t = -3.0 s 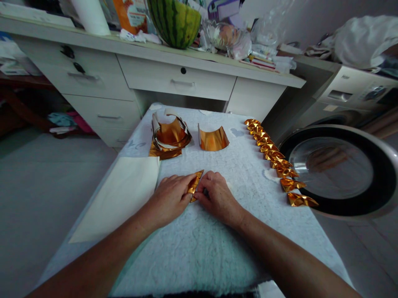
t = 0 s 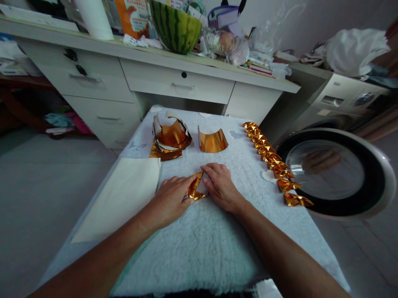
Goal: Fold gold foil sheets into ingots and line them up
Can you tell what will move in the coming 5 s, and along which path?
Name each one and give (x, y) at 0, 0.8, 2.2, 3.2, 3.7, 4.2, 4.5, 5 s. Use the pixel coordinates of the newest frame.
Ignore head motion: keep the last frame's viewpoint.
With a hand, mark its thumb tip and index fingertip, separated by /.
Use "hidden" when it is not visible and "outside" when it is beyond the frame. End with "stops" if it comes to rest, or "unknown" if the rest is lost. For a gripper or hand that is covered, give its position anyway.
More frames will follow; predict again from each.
left hand: (192, 198)/(200, 178) (192, 192)/(197, 172) (187, 182)/(195, 177) (191, 208)/(194, 198) (195, 200)/(195, 198) (194, 202)/(194, 203) (194, 199)/(195, 201) (193, 195)/(192, 199)
right hand: (205, 179)/(200, 169) (211, 176)/(210, 177) (201, 196)/(200, 196) (201, 205)/(197, 198) (200, 208)/(199, 198) (202, 201)/(199, 201) (204, 198)/(202, 201) (210, 198)/(202, 194)

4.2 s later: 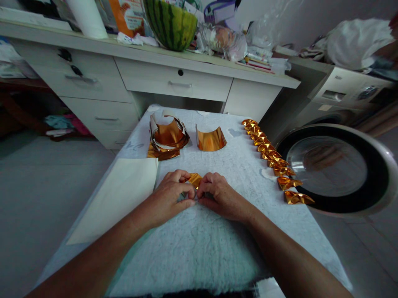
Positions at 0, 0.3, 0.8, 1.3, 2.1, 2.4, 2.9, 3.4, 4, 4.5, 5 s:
left hand: (193, 202)/(193, 202) (192, 198)/(193, 200) (191, 194)/(190, 199) (192, 192)/(190, 197) (191, 191)/(189, 196) (191, 191)/(190, 196) (191, 191)/(190, 196) (190, 191)/(191, 192) (187, 195)/(192, 194) stops
right hand: (201, 200)/(198, 200) (203, 197)/(200, 200) (209, 197)/(200, 194) (202, 196)/(199, 192) (203, 195)/(199, 192) (201, 195)/(198, 192) (201, 195)/(199, 192) (197, 194)/(198, 191) (193, 195)/(197, 190) (205, 195)/(194, 183) (208, 203)/(200, 192)

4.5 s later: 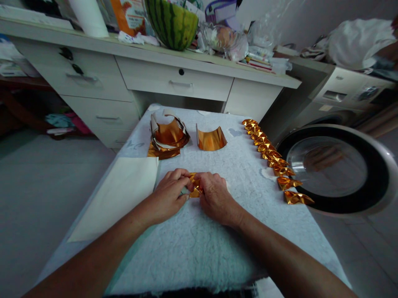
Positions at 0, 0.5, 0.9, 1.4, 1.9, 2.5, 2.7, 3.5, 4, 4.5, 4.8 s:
left hand: (186, 194)/(192, 193) (185, 194)/(192, 192) (185, 196)/(192, 191) (187, 194)/(195, 189) (193, 190)/(196, 191) (187, 188)/(189, 192) (190, 188)/(191, 190) (190, 184)/(187, 191) (189, 184)/(186, 190) stops
right hand: (205, 194)/(194, 183) (208, 203)/(200, 191) (200, 196)/(199, 197) (203, 192)/(200, 193) (200, 191)/(200, 194) (208, 187)/(204, 192) (207, 187)/(203, 191) (207, 183)/(207, 189) stops

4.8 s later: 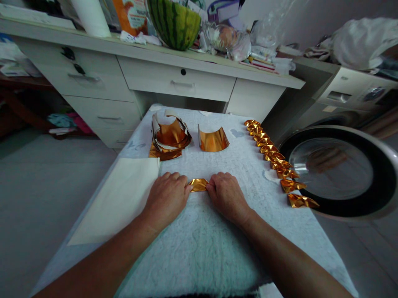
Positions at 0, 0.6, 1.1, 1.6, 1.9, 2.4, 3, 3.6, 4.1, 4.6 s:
left hand: (191, 186)/(184, 191) (187, 186)/(191, 190) (192, 188)/(191, 189) (184, 187)/(192, 190) (184, 187)/(193, 190) (184, 187)/(193, 190) (182, 188)/(193, 190) (182, 188)/(192, 191) (184, 194)/(192, 191) (190, 186)/(195, 184)
right hand: (208, 185)/(211, 189) (210, 184)/(203, 188) (198, 187)/(202, 186) (201, 187)/(204, 185) (207, 186)/(208, 183) (213, 186)/(211, 180) (217, 180)/(212, 178) (211, 186)/(207, 180) (208, 191)/(205, 183) (207, 188)/(205, 186)

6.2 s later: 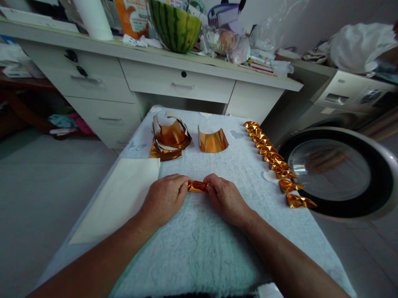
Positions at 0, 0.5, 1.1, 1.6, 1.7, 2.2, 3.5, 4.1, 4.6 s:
folded gold foil piece: (197, 186) (198, 187) (200, 188) (200, 188) (199, 189) (198, 185) (206, 190) stops
left hand: (187, 183)/(192, 184) (189, 184)/(194, 184) (189, 186)/(194, 184) (189, 188)/(194, 186) (188, 188)/(194, 186) (189, 185)/(192, 183) (196, 195)/(194, 190) (198, 198)/(194, 194) (197, 191)/(195, 189)
right hand: (209, 188)/(204, 187) (210, 186)/(205, 184) (210, 184)/(207, 183) (209, 186)/(206, 185) (208, 187)/(205, 186) (211, 193)/(204, 187) (220, 193)/(216, 187) (219, 196)/(216, 189) (217, 196)/(214, 191)

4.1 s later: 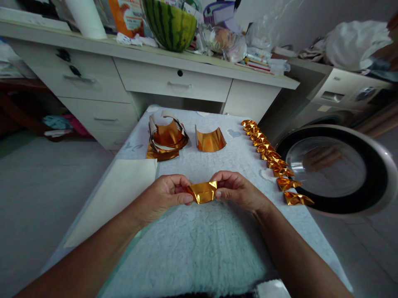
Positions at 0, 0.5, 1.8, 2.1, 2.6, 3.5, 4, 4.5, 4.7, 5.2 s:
left hand: (195, 198)/(191, 193) (194, 191)/(192, 189) (194, 194)/(191, 193) (192, 192)/(192, 194) (193, 196)/(197, 193) (187, 187)/(193, 184) (189, 184)/(195, 183) stops
right hand: (216, 196)/(213, 189) (213, 195)/(212, 191) (213, 194)/(214, 191) (215, 189)/(213, 179) (210, 180)/(213, 183) (207, 185)/(206, 188) stops

